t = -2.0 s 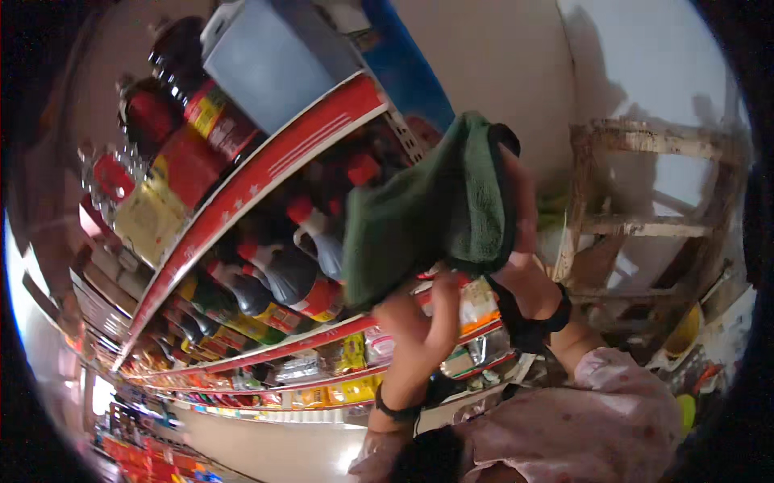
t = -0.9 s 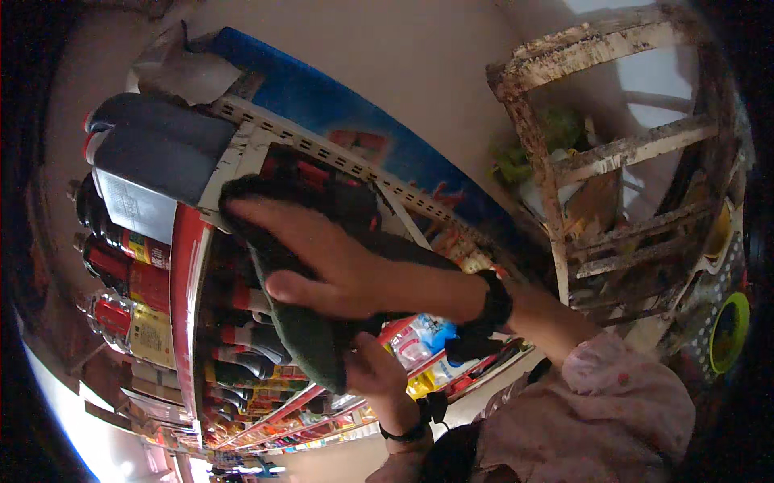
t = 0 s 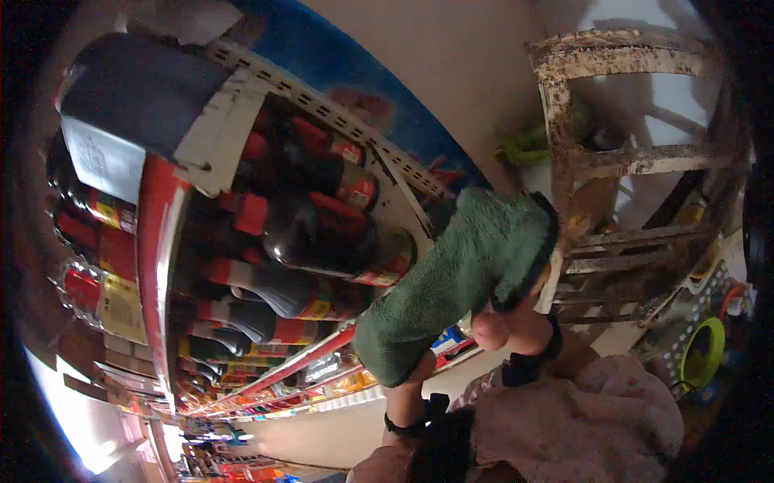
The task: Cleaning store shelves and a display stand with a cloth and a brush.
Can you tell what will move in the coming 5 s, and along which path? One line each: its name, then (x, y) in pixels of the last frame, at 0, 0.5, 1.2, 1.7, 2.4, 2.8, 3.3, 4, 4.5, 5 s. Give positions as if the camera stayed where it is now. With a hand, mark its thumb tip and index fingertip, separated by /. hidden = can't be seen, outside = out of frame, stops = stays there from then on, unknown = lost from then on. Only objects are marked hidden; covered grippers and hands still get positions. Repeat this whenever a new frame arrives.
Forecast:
green cloth with black trim: (457, 275) (474, 356) (447, 416) (378, 437) (318, 452) (317, 456) (325, 440) (436, 453) (561, 452) (630, 382)
left hand: (420, 337)/(403, 308) (435, 356)/(422, 330) (431, 428)/(434, 406) (382, 464)/(377, 462) (327, 455)/(324, 458) (319, 453)/(319, 458) (326, 452)/(326, 454) (426, 471)/(428, 467) (539, 468)/(563, 445) (612, 400)/(623, 384)
right hand: (460, 325)/(496, 241) (493, 378)/(502, 356) (486, 426)/(488, 407) (398, 443)/(392, 427) (320, 443)/(316, 446) (314, 449)/(319, 452) (330, 438)/(337, 436) (448, 452)/(453, 444) (559, 456)/(577, 442) (625, 413)/(639, 389)

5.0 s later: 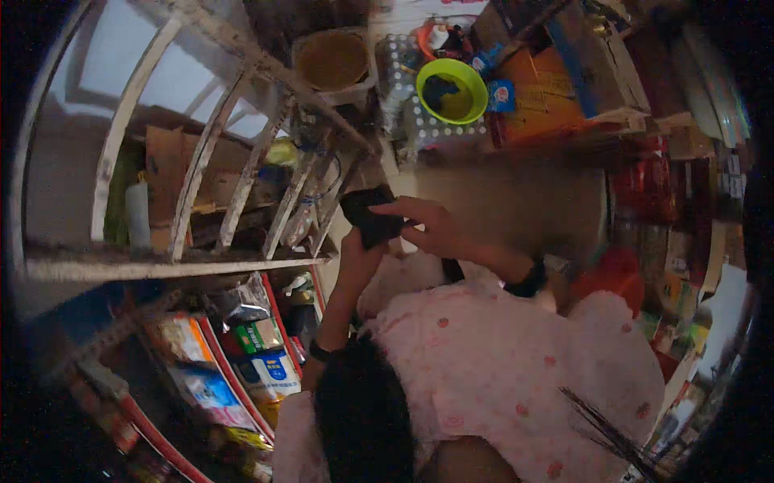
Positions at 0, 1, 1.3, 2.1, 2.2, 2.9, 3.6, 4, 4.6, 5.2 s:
green cloth with black trim: (371, 214) (316, 125) (333, 93) (321, 47) (319, 47) (330, 39) (331, 24) (334, 25) (322, 44) (348, 44)
left hand: (387, 238)/(378, 219) (329, 144)/(320, 133) (342, 110)/(333, 98) (312, 46)/(315, 47) (320, 44)/(314, 44) (320, 41)/(319, 40) (330, 23)/(324, 24) (325, 20)/(322, 26) (326, 48)/(318, 48) (328, 42)/(335, 49)
right hand: (404, 233)/(380, 209) (434, 173)/(429, 159) (423, 114)/(418, 103) outside (314, 8)/outside (326, 12)/(312, 8) (335, 6)/(335, 4) (341, 33)/(338, 17) (335, 30)/(329, 26) (329, 29)/(327, 30)

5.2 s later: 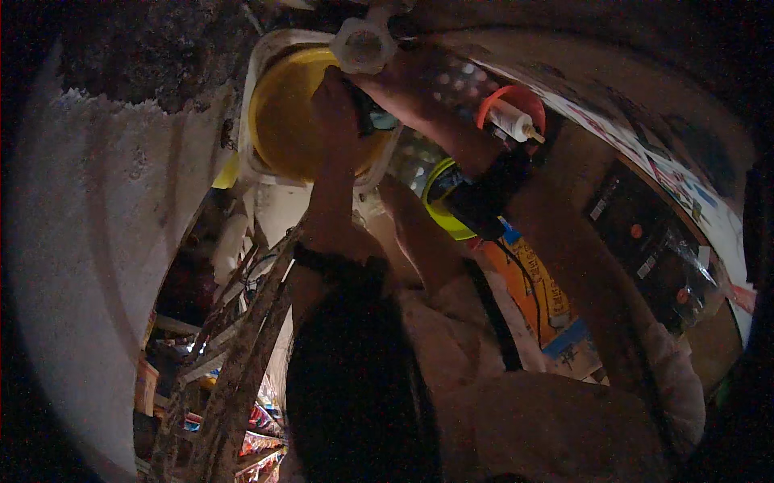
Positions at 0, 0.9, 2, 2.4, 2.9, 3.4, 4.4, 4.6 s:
green cloth with black trim: (370, 112) (373, 107) (360, 97) (351, 99) (340, 102) (330, 104) (341, 90) (350, 79)
left hand: (338, 70)/(346, 77) (342, 64)/(352, 69) (313, 53)/(339, 40) (319, 51)/(344, 48) (332, 74)/(344, 71) (312, 104)/(309, 102) (327, 95)/(317, 84) (355, 94)/(341, 84)
right hand: (348, 72)/(345, 60) (376, 68)/(369, 52) (361, 92)/(373, 66) (363, 84)/(371, 55) (347, 94)/(354, 72) (348, 128)/(344, 85) (341, 87)/(347, 81) (357, 74)/(360, 53)

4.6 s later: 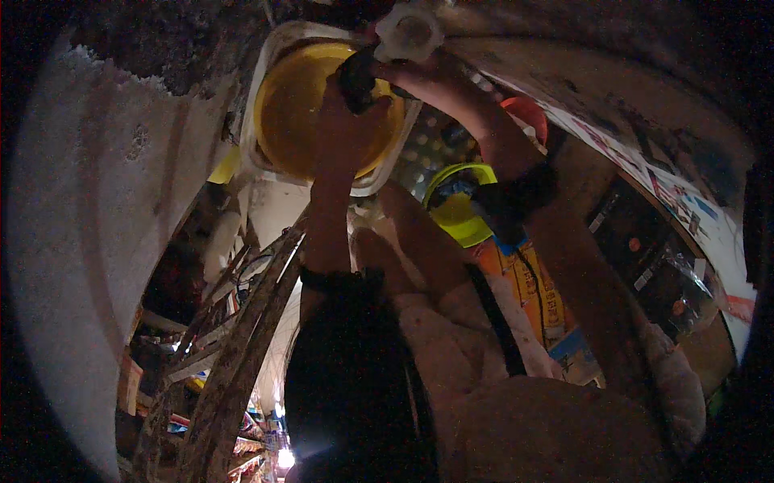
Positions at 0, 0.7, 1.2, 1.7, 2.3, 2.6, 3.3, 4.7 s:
green cloth with black trim: (358, 77) (350, 74) (349, 79) (360, 87) (375, 98) (365, 93) (349, 91) (366, 96)
left hand: (362, 93)/(348, 82) (346, 83)/(341, 73) (314, 74)/(318, 73) (343, 66)/(348, 71) (355, 96)/(343, 84) (366, 115)/(333, 90) (311, 82)/(310, 52) (374, 81)/(342, 48)
right hand: (366, 71)/(370, 51) (381, 79)/(371, 75) (362, 47)/(360, 48) (340, 47)/(343, 54) (383, 70)/(381, 45) (399, 58)/(397, 39) (378, 69)/(364, 54) (368, 105)/(374, 99)

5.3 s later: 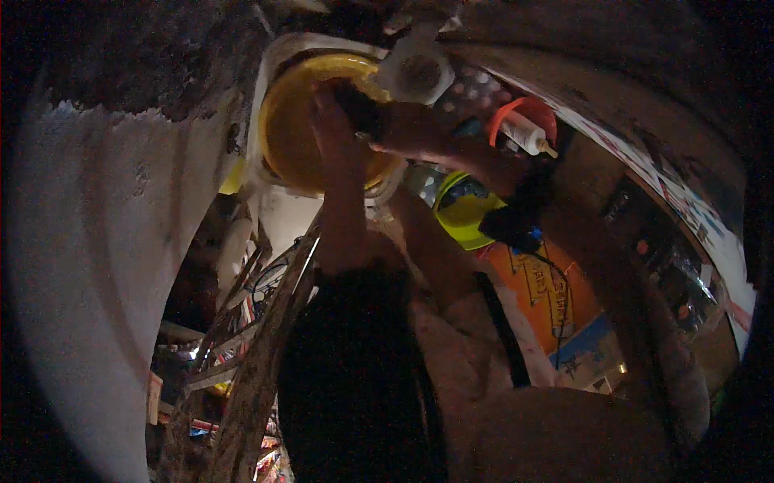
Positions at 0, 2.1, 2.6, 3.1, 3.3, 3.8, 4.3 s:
green cloth with black trim: (359, 110) hidden (387, 110) (342, 142) (336, 155) (379, 136) (355, 166)
left hand: (378, 113)/(351, 69) (380, 79)/(369, 69) (382, 79)/(371, 66) (352, 121)/(343, 102) (346, 136)/(337, 116) (357, 147)/(351, 120) (358, 173)/(342, 153)

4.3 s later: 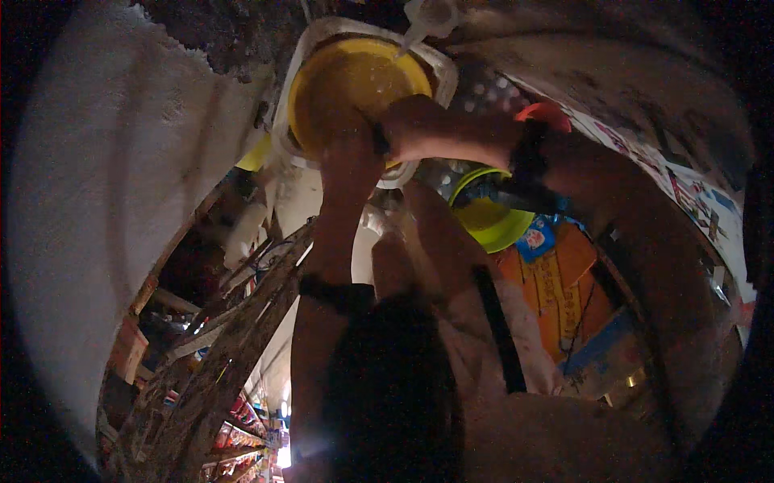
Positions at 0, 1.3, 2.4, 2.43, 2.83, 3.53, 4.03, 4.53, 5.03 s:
green cloth with black trim: (379, 138) (377, 130) (354, 158) (351, 158) (354, 147) (336, 172) (369, 231) (367, 159) (346, 161)
left hand: (381, 146)/(368, 125) (367, 164)/(342, 137) (342, 173)/(323, 168) (349, 173)/(329, 171) (365, 170)/(360, 182) (327, 218)/(273, 143) (304, 245)/(351, 202) (370, 183)/(351, 146) (374, 195)/(364, 185)
right hand: (391, 153)/(395, 136) (436, 12)/outside (375, 166)/(355, 119) (375, 159)/(354, 117) (363, 136)/(348, 115) (366, 202)/(363, 186) (446, 279)/(431, 275) (401, 165)/(408, 150) (364, 145)/(364, 138)

